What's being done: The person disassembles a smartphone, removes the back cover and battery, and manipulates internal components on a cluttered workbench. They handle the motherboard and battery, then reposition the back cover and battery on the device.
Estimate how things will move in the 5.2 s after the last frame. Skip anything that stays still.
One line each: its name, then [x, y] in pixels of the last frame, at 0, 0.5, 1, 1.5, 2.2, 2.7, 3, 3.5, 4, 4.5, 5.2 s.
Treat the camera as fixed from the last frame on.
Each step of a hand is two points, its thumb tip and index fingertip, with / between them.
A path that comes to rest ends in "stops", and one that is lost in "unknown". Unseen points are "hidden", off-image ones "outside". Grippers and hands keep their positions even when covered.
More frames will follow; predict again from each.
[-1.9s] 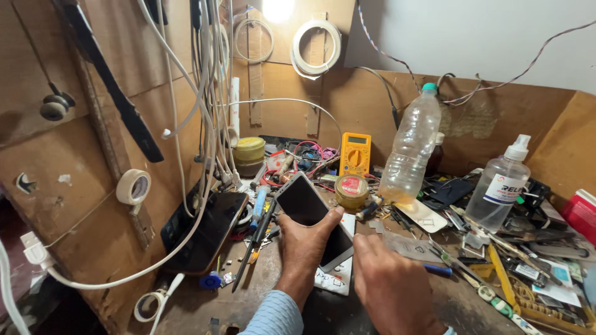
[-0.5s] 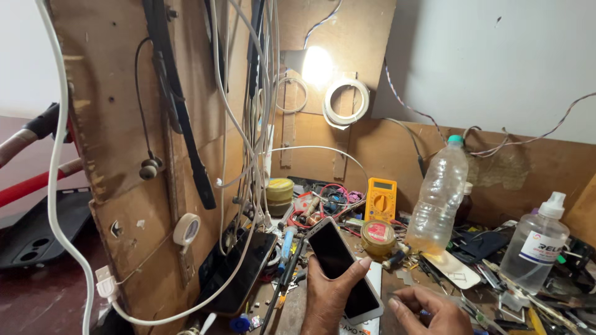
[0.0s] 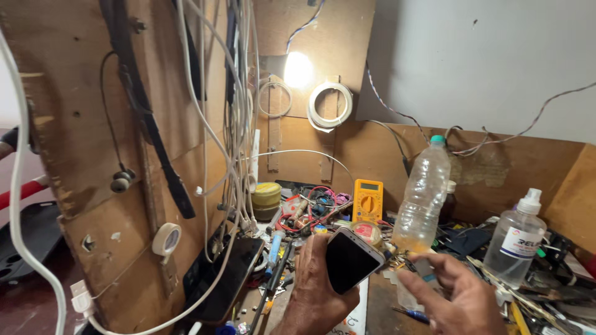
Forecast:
smartphone body with screen and motherboard: [352, 261] [368, 275] [350, 242] [319, 244] [316, 246] [316, 246] [316, 246] [318, 246] [321, 247] [323, 247] [319, 240]
small thin metal pry blade: [410, 263] [415, 265] [397, 273] [372, 259] [352, 264] [353, 264] [356, 263] [362, 262] [365, 267] hidden hidden
slim white, blue and yellow blade box: hidden hidden hidden hidden hidden hidden hidden hidden [382, 298] [324, 213] [319, 197]
left hand: [349, 282]/[333, 241] [367, 300]/[350, 236] [336, 233]/[348, 239] [326, 232]/[308, 227] [325, 230]/[306, 229] [326, 231]/[303, 231] [326, 231]/[301, 227] [334, 233]/[307, 235] [337, 237]/[312, 231] [342, 238]/[303, 231] [348, 242]/[301, 227]
right hand: [405, 278]/[414, 263] [376, 271]/[390, 269] [370, 262]/[379, 263] [370, 271]/[372, 273] [354, 272]/[357, 259] [355, 272]/[360, 258] [357, 278]/[358, 260] [360, 266]/[363, 265] [365, 271]/[368, 274] [333, 223]/[336, 221] [322, 217]/[325, 213]

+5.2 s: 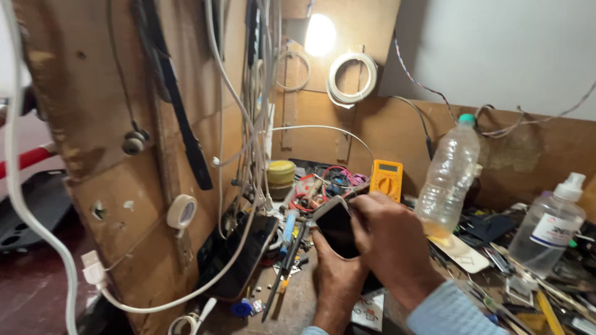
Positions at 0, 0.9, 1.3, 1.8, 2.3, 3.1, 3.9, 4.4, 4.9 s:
smartphone body with screen and motherboard: [344, 238] [355, 245] [361, 251] [360, 255] [360, 254] [357, 255] [345, 269] stops
gold back cover with battery: hidden hidden hidden [369, 253] [367, 251] [369, 250] [376, 262] stops
slim white, blue and yellow blade box: [356, 192] hidden hidden [533, 324] stops
left hand: [380, 243]/[321, 220] [377, 243]/[349, 217] [374, 243]/[362, 224] [365, 242]/[360, 231] [365, 242]/[361, 231] [364, 242]/[361, 230] [327, 227]/[361, 225] [325, 231]/[357, 230] [321, 233]/[353, 232]
right hand: [352, 213]/[354, 208] [436, 267]/[444, 266] [503, 295]/[512, 287] [397, 290]/[392, 270] [393, 292]/[391, 271] [395, 279]/[393, 257] [415, 282]/[406, 272] [416, 284]/[407, 274] [420, 287]/[409, 276]

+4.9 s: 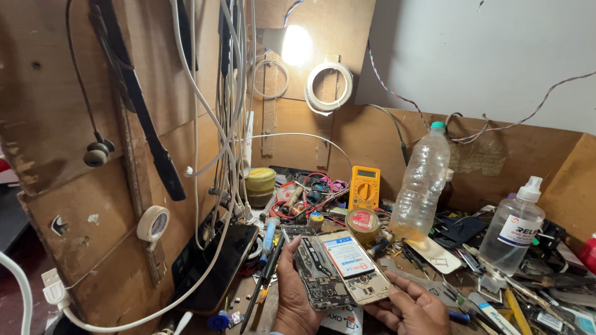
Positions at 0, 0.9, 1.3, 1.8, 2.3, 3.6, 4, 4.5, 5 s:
smartphone body with screen and motherboard: [319, 274] [323, 270] [325, 269] [326, 267] [326, 270] [327, 281] [333, 287] [347, 288] [353, 294]
gold back cover with battery: [355, 266] [372, 223] stops
white OXYCELL packet: [344, 320] [344, 320] [344, 320] [344, 320] [344, 320] [344, 320] [344, 320] [344, 320] [343, 269]
left hand: [295, 237]/[326, 235] [294, 239]/[334, 242] [287, 239]/[335, 237] [288, 239]/[342, 240] [294, 235]/[337, 243] [292, 282]/[286, 264] [335, 315]/[299, 281] [367, 331]/[321, 274] [343, 333]/[314, 273]
right hand: [393, 286]/[383, 276] [402, 239]/[400, 232] [395, 239]/[392, 235] [395, 243]/[391, 242] [411, 269]/[415, 261] [391, 308]/[410, 278] [385, 316]/[398, 285] [390, 312]/[401, 291] [390, 312]/[398, 292]

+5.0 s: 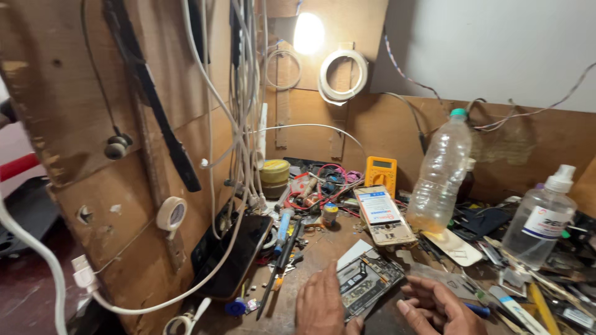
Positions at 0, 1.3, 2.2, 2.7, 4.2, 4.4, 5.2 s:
white phone back panel: [456, 248] [456, 248] [477, 248] [490, 240] [554, 328] [554, 324] [558, 294]
left hand: [356, 319]/[327, 261] [326, 285]/[323, 262] [321, 285]/[324, 265] [327, 285]/[328, 262] [326, 285]/[329, 265] [329, 282]/[331, 264] [334, 281]/[336, 264]
right hand: [403, 300]/[411, 280] [508, 274]/[509, 266] [501, 258]/[504, 258] [515, 243]/[516, 246] outside unknown

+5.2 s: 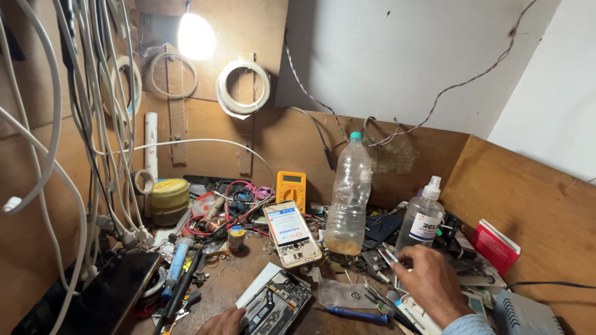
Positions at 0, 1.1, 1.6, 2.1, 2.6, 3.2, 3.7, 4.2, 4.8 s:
smartphone body with screen and motherboard: [275, 306] [265, 309] [253, 316] stops
gold back cover with battery: [292, 234] [292, 234] [292, 234] [293, 233] [247, 243] [200, 252] [202, 248] [205, 250] [206, 254]
blue precision screwdriver: [354, 314] [346, 321] [336, 317] [340, 317] [345, 319] [344, 316] [345, 319] [355, 323] [355, 323]
left hand: [246, 315]/[248, 295] [244, 333]/[233, 306] [276, 262]/[263, 257] [285, 257]/[281, 253] [224, 269]/[224, 268] [171, 279]/[174, 277] [167, 264]/[170, 268] [163, 263]/[157, 256] [192, 261]/[177, 263]
right hand: [392, 263]/[401, 258] [365, 330]/[366, 313] [366, 316]/[371, 308] [365, 314]/[369, 306] [361, 321]/[370, 311] [361, 323]/[369, 312] [360, 323]/[370, 312] [395, 308]/[400, 301] [446, 308]/[453, 304]

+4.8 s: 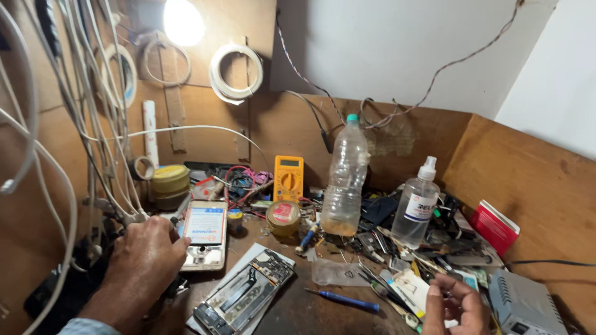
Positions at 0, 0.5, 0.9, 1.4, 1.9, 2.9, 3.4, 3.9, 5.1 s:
smartphone body with screen and motherboard: [244, 294] [244, 294] [244, 294] [244, 294] [244, 294] [260, 282] [256, 287] [259, 285] [264, 275]
white phone back panel: [413, 291] [413, 291] [413, 291] [433, 287] [443, 282] [419, 282] [320, 311] [341, 281] [317, 289]
blue precision screwdriver: [346, 300] [346, 300] [313, 291] [368, 318] [368, 330] [335, 319] hidden hidden hidden
green and white handled tool: [411, 319] [411, 319] [418, 324] [406, 324] [397, 328] [369, 316] hidden hidden hidden
left hand: [188, 241]/[175, 242] [331, 276]/[331, 267] [371, 299]/[392, 286] [364, 311]/[372, 308] [355, 324]/[362, 316] [245, 305]/[231, 264] [258, 317]/[221, 275] [260, 317]/[222, 278] [269, 311]/[236, 267]
right hand: [435, 286]/[442, 283] [473, 293]/[478, 290] [465, 293]/[471, 290] [438, 294]/[451, 291] [421, 295]/[443, 283] [417, 288]/[437, 280] [350, 304]/[363, 292] [345, 293]/[362, 275] [331, 297]/[347, 272]

